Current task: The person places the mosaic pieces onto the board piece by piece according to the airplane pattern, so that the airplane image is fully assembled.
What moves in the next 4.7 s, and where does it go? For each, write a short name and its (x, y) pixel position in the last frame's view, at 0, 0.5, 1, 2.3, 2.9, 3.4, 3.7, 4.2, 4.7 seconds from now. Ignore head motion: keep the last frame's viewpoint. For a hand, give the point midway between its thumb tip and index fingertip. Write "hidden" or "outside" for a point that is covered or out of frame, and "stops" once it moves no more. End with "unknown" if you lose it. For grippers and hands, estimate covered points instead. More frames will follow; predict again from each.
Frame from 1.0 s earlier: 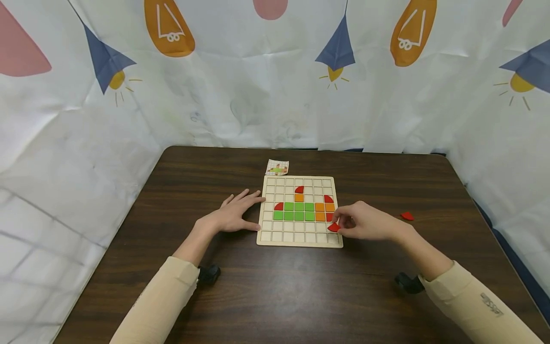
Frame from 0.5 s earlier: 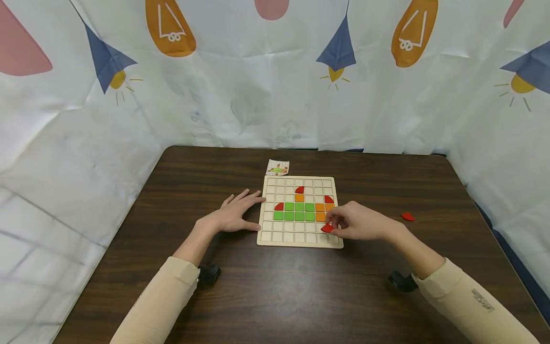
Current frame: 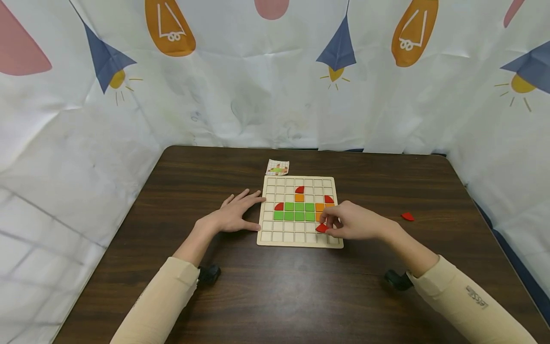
red quarter-circle mosaic piece: (321, 228) (320, 227) (319, 226) (310, 222) (303, 221) (299, 222) stops
right hand: (316, 232) (315, 231) (315, 230) (305, 226) (298, 225) (292, 226) stops

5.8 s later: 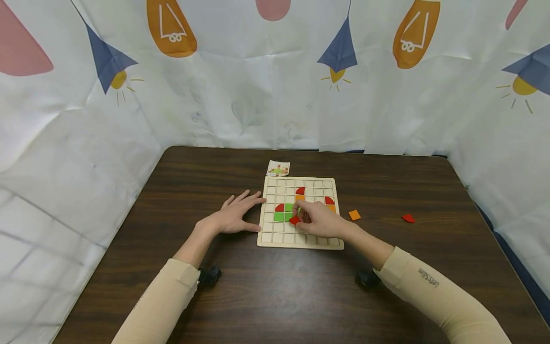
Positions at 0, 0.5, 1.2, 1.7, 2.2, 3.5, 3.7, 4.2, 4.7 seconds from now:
red quarter-circle mosaic piece: (294, 221) (291, 220) (287, 218) (285, 217) (279, 218) (267, 218) stops
right hand: (289, 223) (285, 221) (279, 222) (274, 218) (269, 221) (257, 220) (259, 221) (259, 219) (262, 217)

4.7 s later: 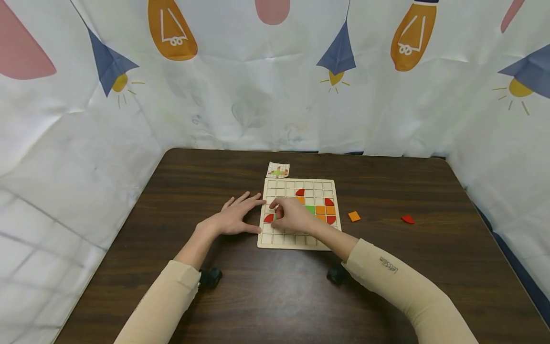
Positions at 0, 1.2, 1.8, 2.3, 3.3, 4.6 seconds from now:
orange square mosaic piece: (354, 217) hidden (353, 215) (354, 215) (350, 212) (324, 219)
right hand: (262, 218) (324, 214) (343, 215) (349, 218) (347, 216) (320, 222)

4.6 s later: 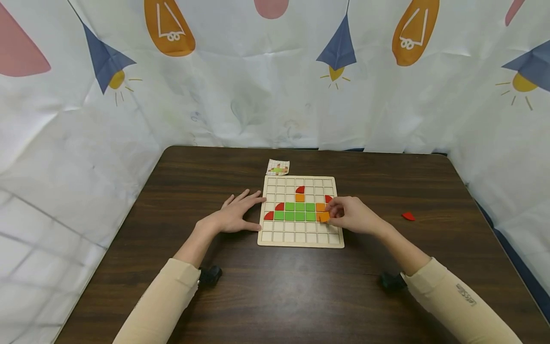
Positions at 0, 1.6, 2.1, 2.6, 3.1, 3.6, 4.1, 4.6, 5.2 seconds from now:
orange square mosaic piece: (324, 217) (301, 225) stops
right hand: (320, 219) (294, 230) (299, 227) (313, 220) (329, 217) (354, 210) (379, 208) (394, 208) (403, 214)

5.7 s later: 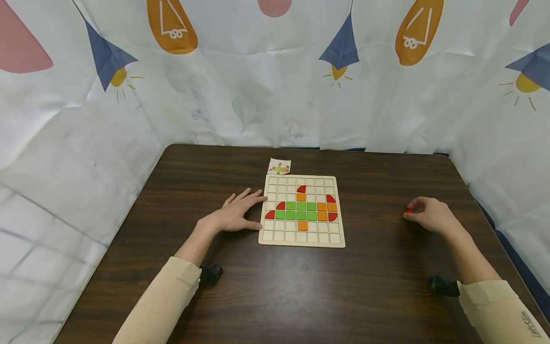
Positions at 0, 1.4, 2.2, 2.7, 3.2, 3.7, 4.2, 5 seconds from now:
red quarter-circle mosaic piece: (408, 211) (399, 214) (389, 212) (387, 211) (384, 207) (374, 203) (367, 204) (351, 207)
right hand: (402, 213) (392, 217) (385, 213) (383, 214) (380, 211) (370, 207) (362, 207) (346, 210)

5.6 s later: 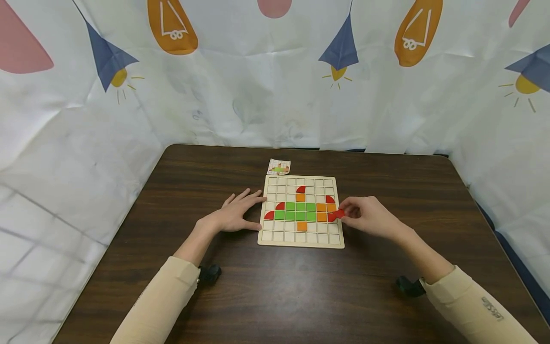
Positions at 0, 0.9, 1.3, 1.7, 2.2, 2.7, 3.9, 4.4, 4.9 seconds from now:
red quarter-circle mosaic piece: (339, 214) (320, 226) (313, 228) (309, 227) (307, 227) (301, 228) (301, 234) stops
right hand: (334, 218) (314, 230) (308, 233) (304, 231) (300, 231) (294, 232) (295, 238) stops

